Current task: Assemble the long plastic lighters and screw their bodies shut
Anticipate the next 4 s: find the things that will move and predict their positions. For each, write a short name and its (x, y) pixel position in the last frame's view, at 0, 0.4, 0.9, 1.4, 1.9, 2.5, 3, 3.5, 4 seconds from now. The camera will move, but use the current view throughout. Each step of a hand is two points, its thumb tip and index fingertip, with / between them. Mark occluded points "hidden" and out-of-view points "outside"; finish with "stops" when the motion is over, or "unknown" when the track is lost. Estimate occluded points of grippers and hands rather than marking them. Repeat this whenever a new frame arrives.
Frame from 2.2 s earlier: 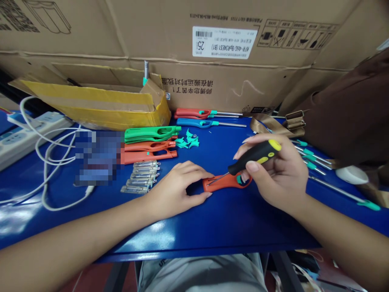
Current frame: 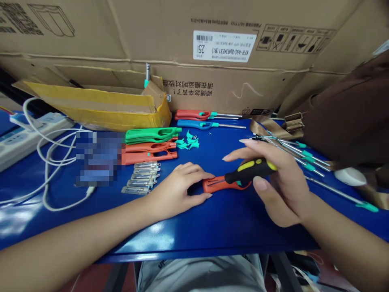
black and yellow screwdriver: (246, 171) (222, 159) (234, 160) (231, 171) (229, 173) (232, 175) (236, 165) (232, 161) (232, 163)
left hand: (210, 195)/(216, 179) (212, 196)/(215, 182) (212, 201)/(218, 185) stops
right hand: (250, 182)/(241, 143) (225, 167)/(198, 133) (232, 165)/(231, 133) (229, 185)/(225, 152) (235, 182)/(216, 159) (227, 183)/(213, 161) (243, 168)/(228, 134) (234, 168)/(225, 133) (231, 170)/(226, 141)

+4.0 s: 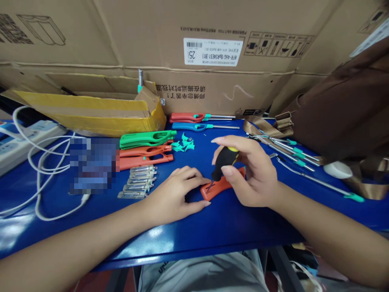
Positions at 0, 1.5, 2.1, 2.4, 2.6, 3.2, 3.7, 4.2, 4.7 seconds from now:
black and yellow screwdriver: (223, 162) (219, 176) (223, 169) (228, 182) (223, 180) (216, 182) (215, 178) (247, 135) (231, 172)
orange long lighter: (221, 185) (213, 190) (221, 186) (211, 190) (212, 192) (211, 193) (223, 184) (225, 183) (218, 180)
left hand: (208, 204)/(213, 187) (208, 203)/(212, 188) (209, 203)/(213, 187) (208, 202)/(214, 186) (208, 203)/(211, 188) (208, 201)/(208, 189) (207, 199)/(203, 193) (200, 198)/(203, 186) (197, 189)/(197, 178)
right hand: (223, 170)/(216, 141) (218, 186)/(205, 168) (228, 178)/(207, 152) (222, 190)/(207, 172) (229, 188)/(207, 167) (217, 185)/(202, 170) (205, 192)/(200, 167) (249, 129)/(245, 97) (228, 199)/(223, 177)

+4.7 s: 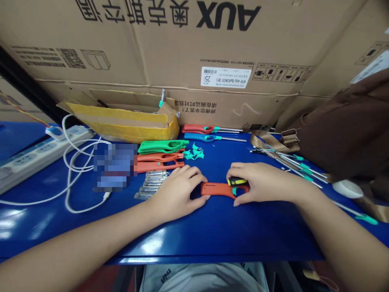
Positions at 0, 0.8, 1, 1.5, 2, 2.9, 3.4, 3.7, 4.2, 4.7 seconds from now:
black and yellow screwdriver: (238, 182) (218, 134) (209, 133) (205, 135) (191, 140) (251, 174) (238, 156) (248, 160) stops
orange long lighter: (224, 190) (208, 133) (202, 132) stops
green lighter shell half: (165, 144) (165, 144) (165, 144) (165, 144) (164, 145) (216, 186) (219, 185) (217, 182) (216, 180) (218, 178)
left hand: (206, 196)/(206, 185) (212, 208)/(212, 197) (212, 208)/(211, 200) (211, 210)/(210, 200) (212, 208)/(211, 200) (205, 193)/(208, 179) (206, 190)/(208, 182) (207, 186)/(209, 180) (205, 190)/(208, 181) (204, 187)/(211, 176)
right hand: (235, 207)/(231, 186) (212, 138)/(210, 131) (203, 137)/(203, 132) (196, 139)/(197, 135) (186, 146)/(187, 143) (242, 189)/(245, 183) (237, 160)/(232, 152) (224, 194)/(225, 182) (232, 190)/(233, 188) (229, 193)/(224, 182)

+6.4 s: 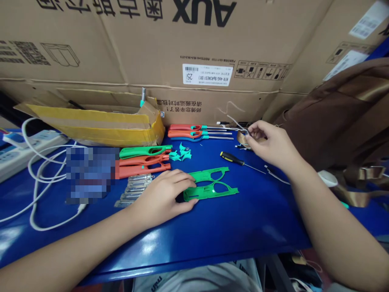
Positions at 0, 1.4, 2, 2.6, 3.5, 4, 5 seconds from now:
metal lighter tube with white wires: (250, 134) (214, 172) (218, 172) (224, 179) (225, 183) (225, 187) (224, 189)
left hand: (196, 200)/(197, 191) (187, 182)/(193, 179) (196, 191)/(196, 192) (192, 187)/(191, 190) (191, 187)/(189, 191) (192, 191)/(187, 191) (195, 194)/(196, 192)
right hand: (246, 138)/(249, 137) (219, 172)/(219, 178) (222, 172)/(227, 178) (233, 182)/(229, 184) (233, 186)/(229, 188) (233, 189)/(236, 188) (230, 188)/(233, 194)

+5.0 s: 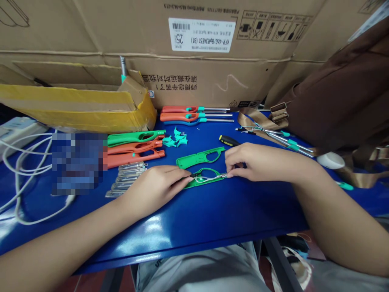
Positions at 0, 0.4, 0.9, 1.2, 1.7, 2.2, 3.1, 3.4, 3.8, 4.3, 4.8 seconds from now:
metal lighter tube with white wires: (223, 175) (222, 174) (215, 178) (212, 175) (208, 176) (210, 176) (214, 173) (214, 173) (210, 174) stops
left hand: (192, 181)/(192, 179) (192, 181)/(192, 178) (190, 179)/(190, 178) (187, 175)/(186, 174) (187, 177)/(187, 172) (185, 176)/(187, 172) (184, 177)/(187, 172) (184, 175)/(187, 175) (187, 177)/(190, 175) (191, 180)/(191, 174) (191, 182)/(193, 176)
right hand: (229, 174)/(232, 180) (226, 174)/(228, 175) (217, 176)/(228, 175) (217, 172)/(211, 173) (210, 178)/(208, 178) (215, 182)/(212, 186) (216, 171)/(220, 171) (216, 170)/(222, 170) (205, 170)/(200, 167) (203, 171)/(197, 175) (204, 172)/(198, 175)

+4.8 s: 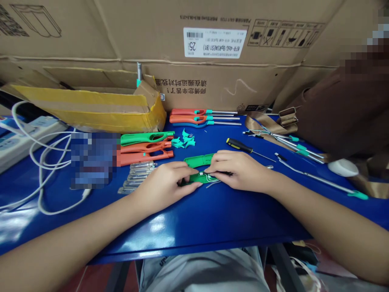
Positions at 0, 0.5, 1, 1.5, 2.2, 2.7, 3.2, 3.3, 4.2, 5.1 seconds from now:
metal lighter tube with white wires: (219, 175) (218, 177) (218, 177) (216, 180) (229, 180) (229, 180) (229, 180) (229, 180) hidden hidden
small teal plastic trigger: hidden hidden hidden hidden hidden hidden (190, 142) (189, 144) (209, 169) (205, 170)
left hand: (198, 183)/(200, 176) (199, 186)/(201, 177) (199, 186)/(201, 177) (200, 186)/(201, 177) (199, 185)/(201, 176) (199, 189)/(205, 181) (200, 187)/(206, 182) (199, 187)/(206, 181) (205, 183)/(202, 175) (198, 174)/(198, 177)
right hand: (212, 174)/(206, 176) (213, 175)/(209, 178) (214, 176)/(207, 177) (215, 177)/(206, 179) (215, 158)/(209, 157) (193, 147)/(188, 142) (190, 149)/(189, 143) (192, 148)/(190, 147) (210, 171)/(214, 166) (213, 175)/(209, 174)

